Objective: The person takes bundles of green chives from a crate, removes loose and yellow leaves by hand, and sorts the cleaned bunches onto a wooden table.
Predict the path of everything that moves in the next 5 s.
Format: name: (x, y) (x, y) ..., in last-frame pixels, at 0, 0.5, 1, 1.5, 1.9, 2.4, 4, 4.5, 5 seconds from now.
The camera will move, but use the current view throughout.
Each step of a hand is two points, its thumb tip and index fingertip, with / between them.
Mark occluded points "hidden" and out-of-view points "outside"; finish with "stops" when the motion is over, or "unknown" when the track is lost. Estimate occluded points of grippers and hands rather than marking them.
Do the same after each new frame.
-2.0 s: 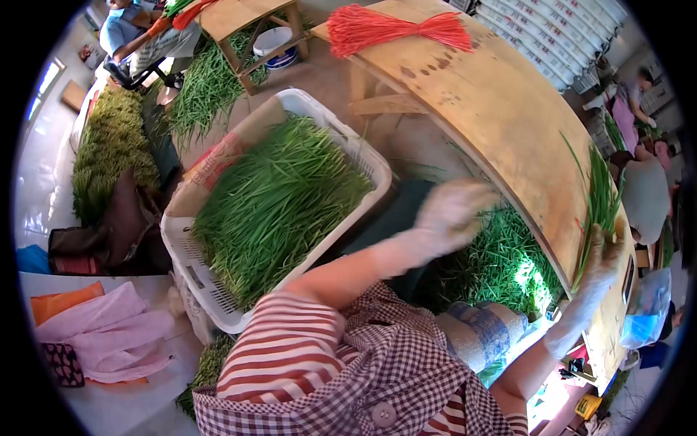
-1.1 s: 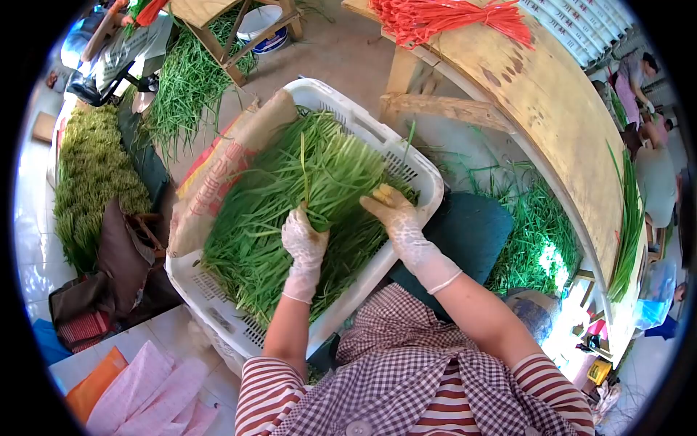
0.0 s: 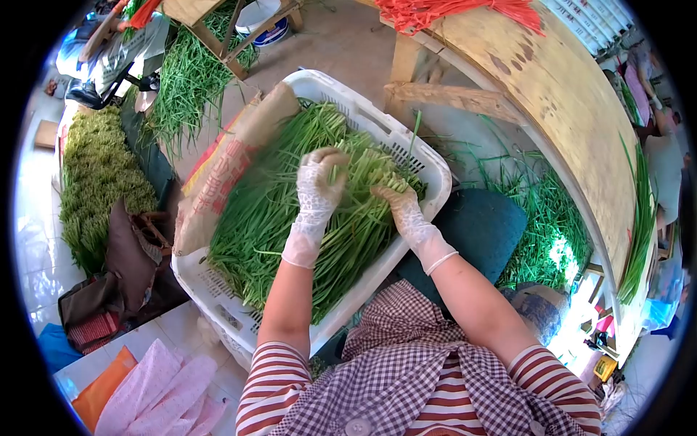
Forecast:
bunch of green chives: (351, 223) (344, 238) (331, 254) (341, 255) (416, 157) hidden hidden (635, 324) (604, 322)
left hand: (340, 173)/(344, 155) (370, 183)/(380, 187) (358, 183)/(361, 160) (354, 223)/(361, 211) (307, 256)/(315, 238) (244, 274)/(222, 264) unknown
right hand: (372, 188)/(381, 174) (355, 211)/(361, 199) (346, 237)/(341, 221) (381, 196)/(391, 177) (514, 258)/(517, 212) unknown

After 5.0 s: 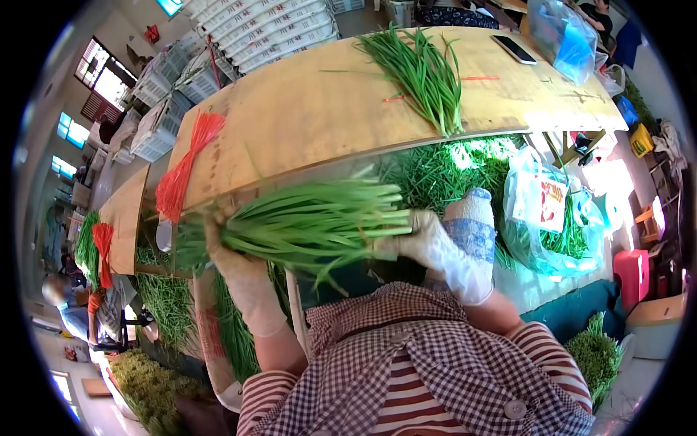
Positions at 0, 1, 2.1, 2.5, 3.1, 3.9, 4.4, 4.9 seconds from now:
bunch of green chives: (300, 223) (290, 220) (295, 213) (290, 209) (282, 210) (294, 204) (281, 200) (275, 194)
left hand: (211, 213)/(221, 214) (205, 222)/(219, 233) (211, 209)/(224, 219) (206, 213)/(222, 222) (202, 213)/(217, 227) (204, 212)/(215, 222) (195, 215)/(208, 224) (198, 213)/(207, 200)
right hand: (382, 249)/(375, 236) (392, 229)/(383, 205) (387, 215)/(381, 213) (384, 200)/(377, 192) (420, 182)/(418, 175) (385, 212)/(379, 202) (411, 200)/(403, 195) (428, 217)/(420, 221)

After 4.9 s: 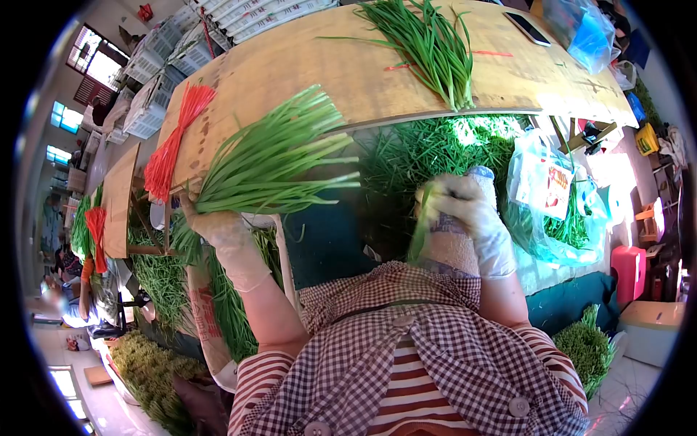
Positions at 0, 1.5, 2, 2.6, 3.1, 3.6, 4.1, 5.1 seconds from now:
bunch of green chives: (265, 169) (298, 198) (313, 182) (308, 183) (301, 190) (305, 191) (306, 200) (305, 202)
left hand: (182, 194)/(191, 179) (203, 185)/(215, 193) (206, 166)/(216, 183) (207, 187)/(221, 205) (201, 194)/(215, 211) (204, 195)/(216, 208) (208, 193)/(216, 205) (203, 197)/(214, 209)
right hand: (434, 200)/(424, 204) (457, 163)/(446, 161) (391, 202)/(389, 183) (395, 178)/(386, 174) (394, 206)/(389, 194) (414, 179)/(415, 155) (424, 184)/(417, 176) (424, 174)/(420, 167)

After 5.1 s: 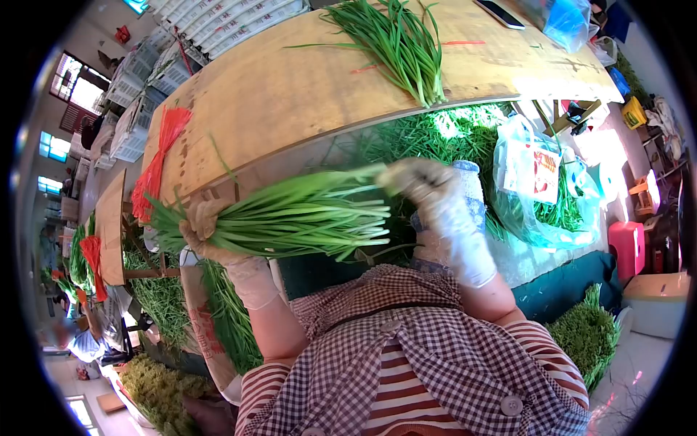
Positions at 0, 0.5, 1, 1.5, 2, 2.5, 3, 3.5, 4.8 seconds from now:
bunch of green chives: (281, 218) (286, 222) (279, 219) (268, 215) (273, 209) (256, 211) (268, 208) (264, 219) (255, 203)
left hand: (182, 224)/(195, 234) (187, 224)/(199, 232) (181, 230)/(193, 236) (174, 224)/(185, 234) (187, 208)/(197, 221) (169, 224)/(177, 235) (184, 210)/(197, 222) (171, 225)/(184, 239) (178, 222)/(188, 230)
right hand: (393, 179)/(389, 172) (369, 197)/(361, 194) (358, 222)/(354, 209) (393, 196)/(395, 191) (361, 192)/(338, 183) (449, 155)/(447, 143) (328, 205)/(332, 192) (413, 165)/(411, 155) (447, 153)/(448, 145)

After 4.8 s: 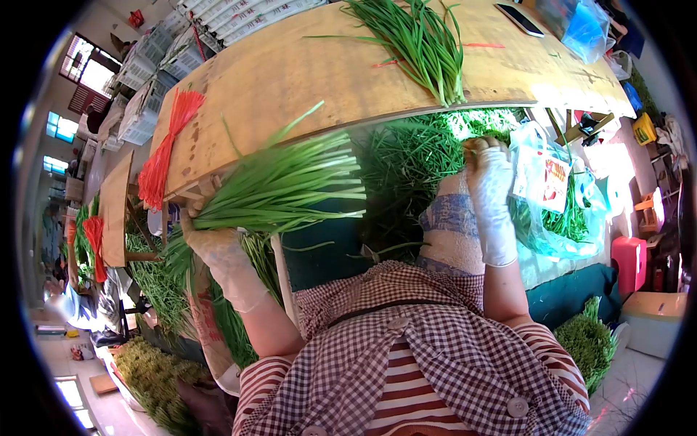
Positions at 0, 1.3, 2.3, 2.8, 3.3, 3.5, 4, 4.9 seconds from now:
bunch of green chives: (267, 191) (261, 198) (262, 188) (280, 178) (267, 186) (285, 184) (264, 188) (290, 216)
left hand: (186, 206)/(195, 214) (160, 211)/(168, 223) (162, 197)/(172, 200) (187, 187)/(201, 169) (176, 199)/(186, 206) (188, 188)/(197, 200) (174, 205)/(184, 212) (192, 200)/(204, 214)
right hand: (463, 153)/(465, 145) (377, 207)/(372, 200) (376, 190)/(368, 176) (373, 164)/(370, 142) (433, 158)/(427, 153) (371, 189)/(369, 181) (417, 173)/(416, 163) (356, 192)/(350, 177)

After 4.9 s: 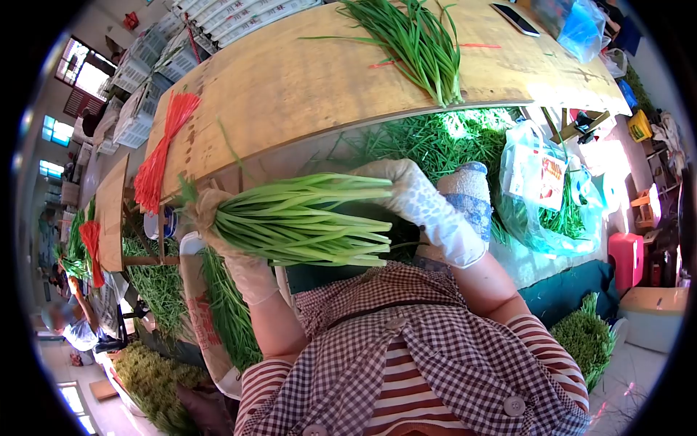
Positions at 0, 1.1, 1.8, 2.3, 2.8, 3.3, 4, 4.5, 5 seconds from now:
bunch of green chives: (289, 218) (283, 214) (277, 207) (264, 211) (271, 209) (264, 211) (262, 218) (274, 221) (248, 221)
left hand: (190, 203)/(202, 217) (187, 202)/(199, 214) (182, 207)/(196, 220) (167, 227)/(181, 234) (174, 216)/(188, 227) (164, 226)/(180, 234) (154, 240)/(174, 247) (165, 235)/(183, 237) (152, 249)/(168, 252)
right hand: (355, 193)/(349, 179) (355, 222)/(349, 209) (380, 201)/(371, 190) (410, 175)/(408, 167) (377, 210)/(358, 199) (417, 186)/(411, 177) (406, 200)/(400, 188) (356, 237)/(344, 216) (456, 166)/(457, 162)

